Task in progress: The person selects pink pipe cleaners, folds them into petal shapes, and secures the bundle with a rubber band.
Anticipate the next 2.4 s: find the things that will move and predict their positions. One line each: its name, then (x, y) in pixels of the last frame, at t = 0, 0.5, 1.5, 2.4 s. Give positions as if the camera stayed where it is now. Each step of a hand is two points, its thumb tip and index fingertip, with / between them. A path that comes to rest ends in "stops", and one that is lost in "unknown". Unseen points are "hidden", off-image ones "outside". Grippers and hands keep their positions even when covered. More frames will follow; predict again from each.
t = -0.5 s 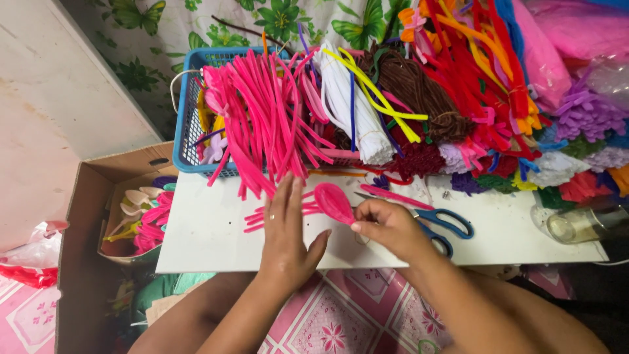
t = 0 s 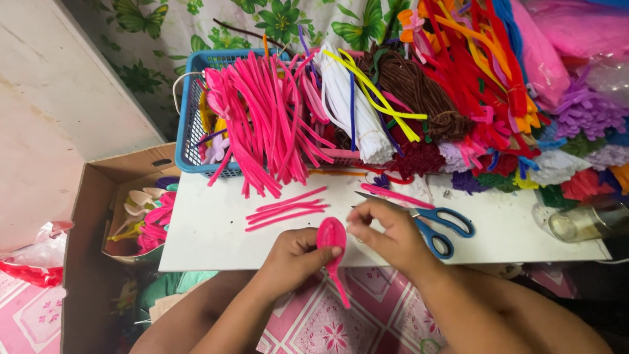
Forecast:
pink pipe cleaner petal: (331, 242) (340, 257) (230, 225) (230, 225)
left hand: (341, 249)/(333, 261) (348, 262)/(348, 273) (220, 204)/(211, 192) (247, 211)/(247, 209)
right hand: (350, 226)/(350, 222) (356, 237)/(341, 236) (287, 159)/(292, 159) (441, 197)/(428, 191)

